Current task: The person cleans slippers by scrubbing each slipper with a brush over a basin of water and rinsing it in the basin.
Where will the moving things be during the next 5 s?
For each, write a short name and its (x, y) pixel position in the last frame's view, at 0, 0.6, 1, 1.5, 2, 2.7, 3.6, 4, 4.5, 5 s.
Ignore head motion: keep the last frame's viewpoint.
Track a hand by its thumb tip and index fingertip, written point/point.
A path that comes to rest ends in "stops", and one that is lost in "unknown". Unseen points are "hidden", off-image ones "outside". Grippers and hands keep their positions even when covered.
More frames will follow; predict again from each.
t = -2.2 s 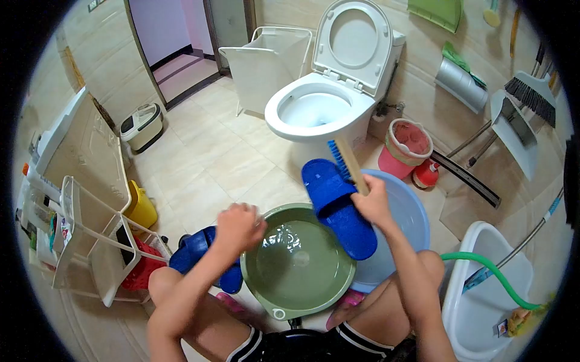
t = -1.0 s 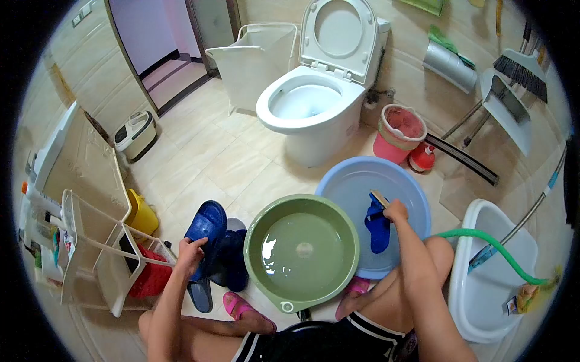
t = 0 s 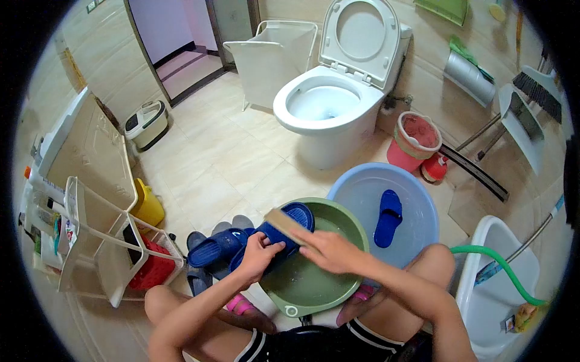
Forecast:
glossy navy blue slipper: (275, 237) (286, 245) (277, 248) (264, 241) (256, 241) (251, 236) (258, 247) (256, 245) (256, 249) (247, 248)
wooden scrub brush with blue bristles: (294, 232) (309, 219) (309, 219) (286, 225) (284, 239) (284, 243) (293, 228) (289, 229) (291, 224) (279, 242)
left hand: (284, 243)/(281, 237) (298, 255)/(297, 248) (290, 257)/(289, 252) (282, 244)/(282, 241) (273, 247)/(274, 241) (269, 239)/(263, 235) (285, 257)/(273, 249) (283, 258)/(270, 244) (283, 260)/(267, 243) (271, 263)/(256, 245)
right hand: (305, 252)/(294, 229) (315, 241)/(310, 217) (316, 241)/(310, 216) (296, 246)/(290, 221) (295, 261)/(285, 236) (293, 268)/(285, 239) (299, 251)/(296, 221) (296, 252)/(292, 221) (302, 246)/(295, 218) (292, 264)/(282, 236)

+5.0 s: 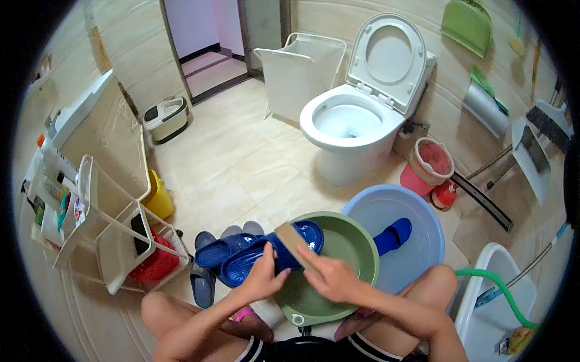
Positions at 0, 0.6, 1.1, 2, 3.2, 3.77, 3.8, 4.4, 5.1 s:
glossy navy blue slipper: (270, 252) (269, 255) (267, 261) (268, 254) (283, 276) (273, 260) (270, 258) (289, 277) (277, 269)
wooden scrub brush with blue bristles: (300, 251) (300, 236) (293, 255) (299, 252) (305, 254) (295, 273) (293, 277) (308, 259) (299, 268)
left hand: (288, 270)/(275, 251) (295, 273)/(280, 244) (281, 279)/(270, 252) (277, 281)/(282, 271) (280, 257)/(277, 269) (265, 240)/(264, 254) (264, 239)/(263, 253) (283, 261)/(282, 270) (270, 252)/(267, 266)
right hand: (310, 273)/(304, 244) (307, 259)/(304, 228) (300, 278)/(296, 250) (311, 276)/(302, 247) (311, 274)/(309, 246) (303, 295)/(301, 263) (303, 298)/(300, 266) (308, 276)/(314, 243) (301, 294)/(302, 260)

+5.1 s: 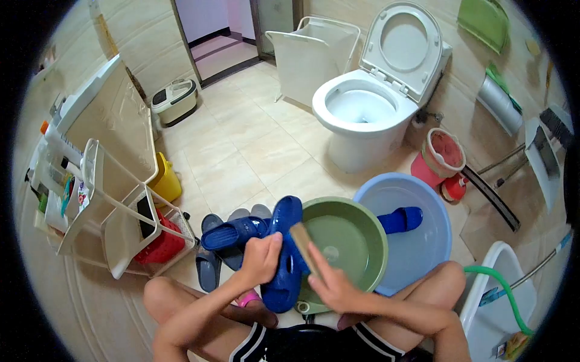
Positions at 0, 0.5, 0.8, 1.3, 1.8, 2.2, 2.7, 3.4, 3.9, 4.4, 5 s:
glossy navy blue slipper: (285, 254) (290, 265) (285, 258) (290, 266) (289, 271) (287, 270) (285, 268) (285, 261) (299, 258) (303, 251) (297, 246)
wooden scrub brush with blue bristles: (308, 254) (317, 243) (308, 258) (314, 248) (319, 245) (317, 248) (320, 243) (315, 257) (324, 256) stops
left hand: (279, 236)/(275, 251) (286, 247)/(281, 260) (278, 238)/(275, 255) (282, 240)/(279, 257) (283, 237)/(278, 256) (279, 232)/(278, 256) (279, 231)/(278, 252) (268, 233)/(277, 235) (297, 244)/(297, 254) (302, 245)/(303, 245) (295, 242)/(298, 244)
right hand: (309, 281)/(312, 246) (319, 266)/(324, 232) (310, 283)/(318, 246) (317, 268)/(318, 234) (321, 266)/(317, 232) (323, 266)/(316, 233) (321, 260)/(320, 228) (314, 274)/(318, 243) (317, 262)/(324, 244) (326, 261)/(324, 243) (325, 260)/(324, 239)

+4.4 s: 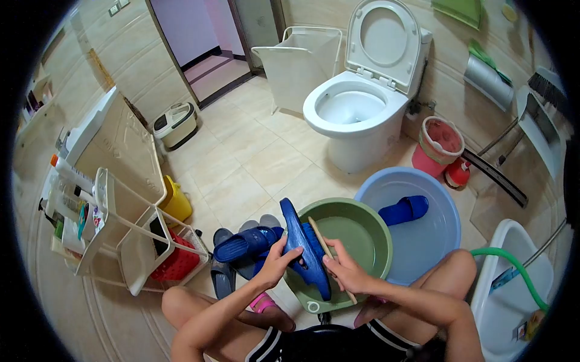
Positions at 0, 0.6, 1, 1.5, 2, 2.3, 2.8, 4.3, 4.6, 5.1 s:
glossy navy blue slipper: (304, 251) (296, 246) (298, 255) (288, 246) (290, 251) (286, 247) (286, 245) (290, 252) (295, 256) (299, 251)
wooden scrub brush with blue bristles: (325, 252) (322, 249) (317, 242) (313, 250) (314, 252) (313, 254) (313, 250) (315, 254) (319, 255) (323, 253)
left hand: (301, 245)/(303, 245) (294, 243)/(297, 245) (294, 245)/(299, 249) (282, 235)/(289, 243) (286, 240)/(292, 247) (278, 234)/(287, 244) (279, 235)/(287, 244) (284, 244)/(290, 251) (294, 249)/(299, 256) (298, 243)/(302, 250)
right hand: (325, 258)/(324, 242) (324, 257)/(322, 237) (319, 252)/(312, 236) (313, 257)/(309, 242) (314, 258)/(310, 241) (314, 265)/(310, 250) (313, 259)/(309, 242) (316, 263)/(312, 247) (318, 266)/(312, 249) (321, 260)/(318, 246)

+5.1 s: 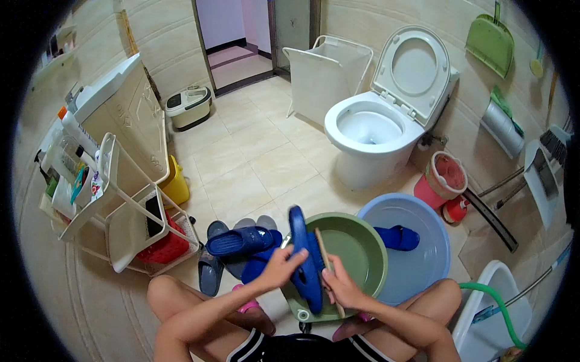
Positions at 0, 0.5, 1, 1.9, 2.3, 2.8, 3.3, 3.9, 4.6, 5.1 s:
glossy navy blue slipper: (304, 260) (290, 251) (293, 259) (297, 264) (296, 263) (302, 271) (289, 256) (292, 262) (301, 266) (301, 268)
wooden scrub brush with blue bristles: (326, 265) (320, 273) (319, 275) (321, 268) (321, 267) (324, 263) (319, 271) (321, 270) stops
left hand: (304, 251)/(306, 259) (292, 239)/(294, 251) (294, 250)/(295, 261) (298, 256)/(298, 267) (296, 256)/(300, 264) (305, 265)/(306, 276) (286, 249)/(290, 260) (284, 252)/(293, 257) (292, 262)/(302, 269) (292, 263)/(302, 267)
right hand: (325, 271)/(322, 257) (321, 276)/(317, 265) (317, 281)/(314, 271) (318, 276)/(314, 263) (319, 275)/(317, 259) (323, 273)/(320, 255) (317, 281)/(316, 266) (318, 278)/(317, 264) (321, 280)/(321, 258) (322, 281)/(323, 254)

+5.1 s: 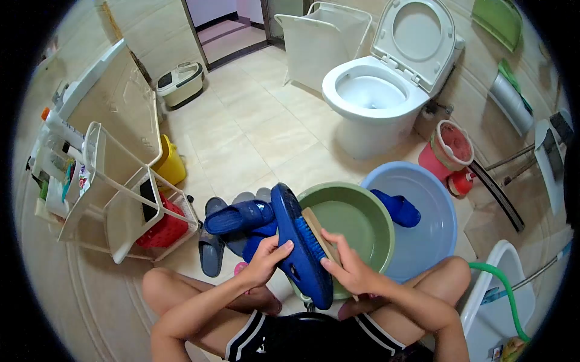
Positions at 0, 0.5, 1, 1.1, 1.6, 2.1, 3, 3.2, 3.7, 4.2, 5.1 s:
left hand: (290, 241)/(302, 245) (280, 225)/(292, 241) (288, 226)/(298, 240) (288, 225)/(299, 240) (288, 229)/(296, 245) (286, 231)/(299, 246) (284, 232)/(297, 245) (285, 232)/(298, 245) (285, 233)/(300, 247) (286, 233)/(297, 249) (290, 240)/(300, 257)

